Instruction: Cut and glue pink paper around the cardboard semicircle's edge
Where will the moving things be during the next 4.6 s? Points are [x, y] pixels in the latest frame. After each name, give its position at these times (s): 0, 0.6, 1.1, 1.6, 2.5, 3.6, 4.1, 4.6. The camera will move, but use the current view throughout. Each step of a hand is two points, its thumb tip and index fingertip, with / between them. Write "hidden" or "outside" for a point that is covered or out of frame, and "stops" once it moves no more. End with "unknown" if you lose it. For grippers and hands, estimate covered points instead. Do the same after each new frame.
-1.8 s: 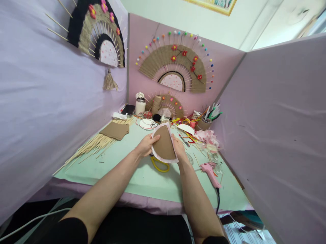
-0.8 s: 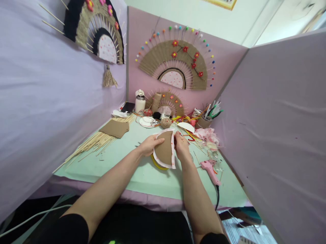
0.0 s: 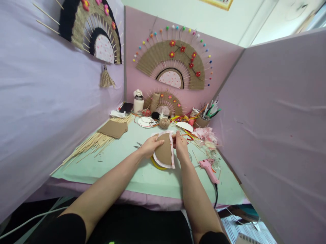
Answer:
cardboard semicircle with pink paper edging: [164, 150] [164, 148] [163, 147] [162, 145] [158, 139] [156, 135] [159, 142] [159, 149]
left hand: [166, 141]/[167, 140] [166, 139]/[166, 138] [164, 138]/[164, 137] [162, 135]/[162, 134] [156, 130]/[155, 129] [153, 128]/[153, 126] [159, 132]/[159, 131] [163, 138]/[161, 137]
right hand: [178, 131]/[171, 139] [171, 133]/[170, 142] [170, 134]/[169, 142] [167, 136]/[168, 144] [167, 137]/[164, 145] [168, 137]/[166, 146] [164, 138]/[164, 143] [161, 141]/[162, 147]

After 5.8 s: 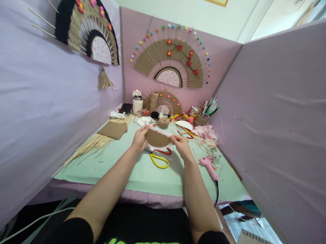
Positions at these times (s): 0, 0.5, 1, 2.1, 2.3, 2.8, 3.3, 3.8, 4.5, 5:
cardboard semicircle with pink paper edging: [157, 138] [157, 138] [158, 132] [160, 137] [160, 137] [161, 141] [159, 140] [161, 130] [141, 124] [141, 115]
left hand: [150, 124]/[153, 126] [148, 123]/[151, 125] [158, 133]/[158, 129] [160, 135]/[153, 120] [162, 136]/[157, 123] [160, 134]/[160, 126] [152, 126]/[152, 120] [160, 133]/[162, 132] [138, 124]/[138, 122] [137, 116]/[137, 114]
right hand: [170, 136]/[167, 139] [171, 136]/[171, 141] [175, 131]/[172, 135] [168, 136]/[167, 136] [166, 137]/[165, 136] [165, 138]/[165, 139] [171, 137]/[170, 139] [174, 134]/[172, 136] [158, 159]/[162, 151] [158, 153]/[161, 152]

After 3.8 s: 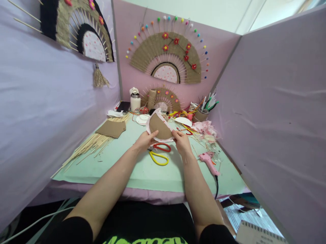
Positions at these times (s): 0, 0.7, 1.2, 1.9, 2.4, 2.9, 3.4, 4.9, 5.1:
cardboard semicircle with pink paper edging: [159, 127] [139, 122] [138, 113] [129, 123] [131, 127] [134, 130] stops
scissors with red and yellow handles: [153, 150] [153, 149] [154, 146] [160, 137] [158, 137] [156, 138] [156, 139] stops
left hand: [158, 130]/[161, 129] [136, 122]/[135, 120] [134, 114]/[134, 112] [125, 122]/[126, 121] [129, 124]/[129, 124] [131, 127]/[130, 127] stops
right hand: [173, 131]/[170, 133] [157, 157]/[161, 148] [157, 151]/[161, 150] [161, 141]/[163, 134] [161, 143]/[161, 135] [160, 144]/[160, 136] [159, 144]/[159, 137] [158, 145]/[158, 137] [157, 146]/[158, 138]

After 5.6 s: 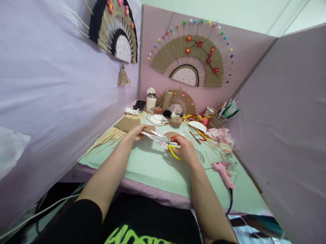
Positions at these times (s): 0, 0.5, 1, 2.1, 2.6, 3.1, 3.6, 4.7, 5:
cardboard semicircle with pink paper edging: [149, 129] [150, 130] [152, 124] [152, 135] [151, 135] [150, 135] [150, 136] [157, 132] [169, 146]
scissors with red and yellow handles: [169, 142] [172, 139] [181, 134] [180, 137] [179, 137] [179, 137] [179, 137] [171, 149] [185, 159]
left hand: [148, 127]/[148, 126] [149, 126]/[148, 125] [150, 123]/[153, 120] [155, 131]/[156, 127] [154, 131]/[156, 127] [155, 131]/[156, 127] [154, 131]/[156, 127] [157, 130]/[158, 125] [170, 144]/[172, 136]
right hand: [170, 147]/[171, 139] [171, 145]/[174, 140] [176, 138]/[181, 137] [176, 141]/[179, 135] [176, 140]/[179, 136] [176, 141]/[179, 137] [175, 143]/[180, 139] [170, 147]/[170, 144] [181, 135]/[177, 137]

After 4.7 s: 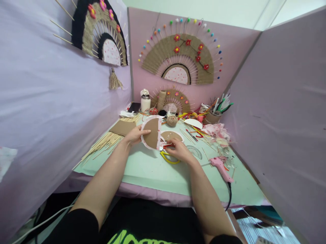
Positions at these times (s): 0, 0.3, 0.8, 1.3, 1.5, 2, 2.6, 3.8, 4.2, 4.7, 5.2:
cardboard semicircle with pink paper edging: [151, 133] [164, 147] [162, 153] [163, 154] [163, 154] [161, 155] [161, 155] [161, 158] [159, 157] [162, 156] [162, 152]
scissors with red and yellow handles: [164, 150] [177, 159] stops
left hand: [152, 131]/[153, 126] [165, 144]/[167, 135] [165, 140]/[167, 136] [165, 139]/[166, 135] [165, 139]/[165, 133] [163, 134]/[162, 135] [164, 135]/[162, 136] [166, 137]/[166, 143] [167, 139]/[166, 142] [167, 141]/[168, 141] [168, 145]/[169, 142]
right hand: [166, 147]/[166, 144] [175, 134]/[172, 137] [170, 138]/[166, 136] [170, 139]/[165, 134] [169, 140]/[165, 134] [166, 143]/[162, 137] [164, 144]/[160, 141] [167, 139]/[172, 146] [171, 137]/[173, 145] [169, 141]/[174, 147] [171, 138]/[171, 137]

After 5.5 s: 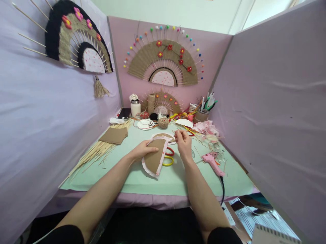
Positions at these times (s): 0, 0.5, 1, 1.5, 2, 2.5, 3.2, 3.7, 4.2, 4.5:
cardboard semicircle with pink paper edging: [154, 157] [153, 152] [156, 149] [158, 146] [161, 149] stops
pink hot glue gun: [212, 163] [211, 161] [214, 157] [187, 146] [179, 150] stops
left hand: [159, 149]/[161, 145] [154, 142]/[156, 141] [155, 145]/[158, 140] [157, 143]/[159, 137] [160, 146]/[160, 138] stops
right hand: [178, 131]/[176, 134] [207, 163]/[213, 161] [212, 156]/[217, 157] [188, 152]/[182, 150] [179, 159]/[174, 158] stops

